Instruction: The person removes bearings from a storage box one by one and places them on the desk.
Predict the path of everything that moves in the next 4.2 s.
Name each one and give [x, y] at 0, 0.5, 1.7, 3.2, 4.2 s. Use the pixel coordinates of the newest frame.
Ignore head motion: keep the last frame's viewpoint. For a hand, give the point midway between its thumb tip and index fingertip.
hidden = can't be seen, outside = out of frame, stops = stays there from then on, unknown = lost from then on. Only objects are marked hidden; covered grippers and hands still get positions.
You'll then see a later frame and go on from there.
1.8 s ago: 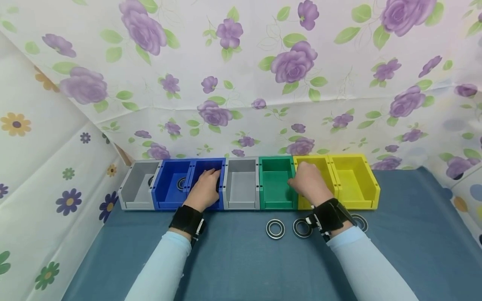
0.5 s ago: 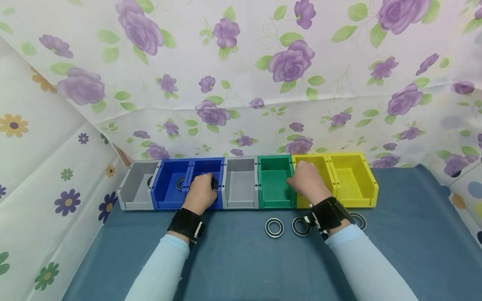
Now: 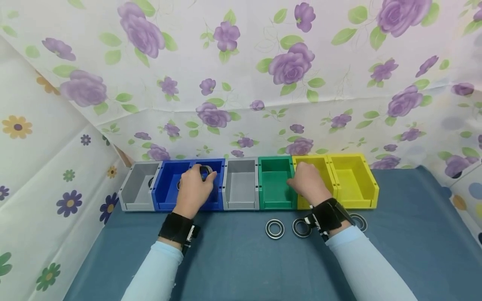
black and silver ring bearing: [205, 171] [214, 172] [240, 205] [251, 228] [249, 229]
left hand: [208, 168] [220, 172] [243, 202] [251, 226] [249, 216]

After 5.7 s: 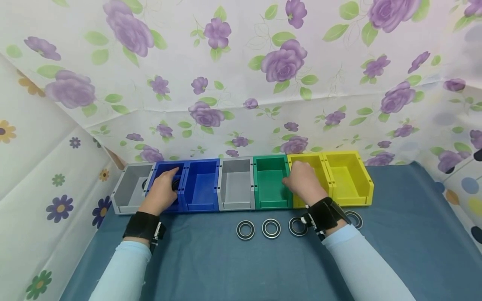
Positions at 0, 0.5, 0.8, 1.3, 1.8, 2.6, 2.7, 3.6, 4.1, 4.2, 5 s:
black and silver ring bearing: [175, 183] hidden hidden hidden hidden [168, 175] [168, 173] [189, 182] [194, 190] [194, 192] [211, 218]
left hand: [175, 178] [179, 178] [180, 180] [180, 182] [178, 183] [171, 171] [171, 170] [194, 178] [198, 187] [199, 190] [216, 216]

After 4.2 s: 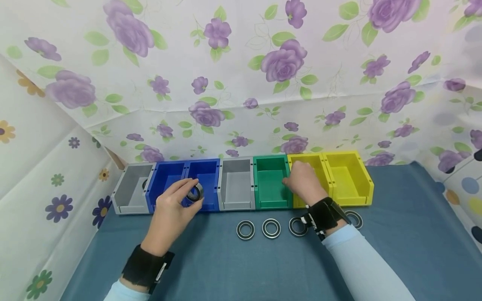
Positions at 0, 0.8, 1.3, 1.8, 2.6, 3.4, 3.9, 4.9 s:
black and silver ring bearing: [194, 191] [211, 218] [220, 228] stops
left hand: [199, 190] [216, 215] [225, 225] [227, 228] [226, 226] [215, 203] [166, 171] [142, 176]

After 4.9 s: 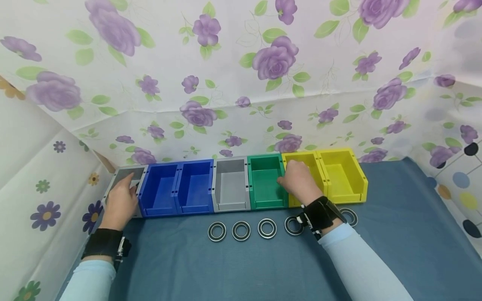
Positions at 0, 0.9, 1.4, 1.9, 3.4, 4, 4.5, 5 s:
black and silver ring bearing: hidden hidden hidden hidden [122, 180] [136, 175] [158, 189] [173, 209]
left hand: [133, 179] [137, 184] [142, 187] [140, 188] [127, 176] [145, 173] [163, 186] [179, 207]

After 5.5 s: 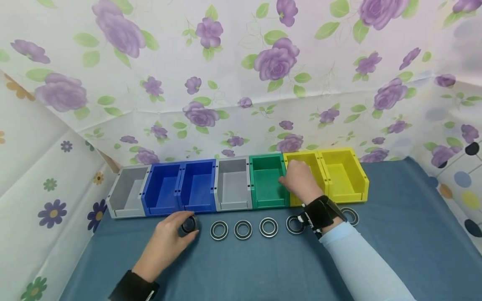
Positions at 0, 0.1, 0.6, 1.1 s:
black and silver ring bearing: [189, 224] [191, 227] [196, 231] [197, 231]
left hand: [195, 220] [197, 222] [202, 227] [202, 227]

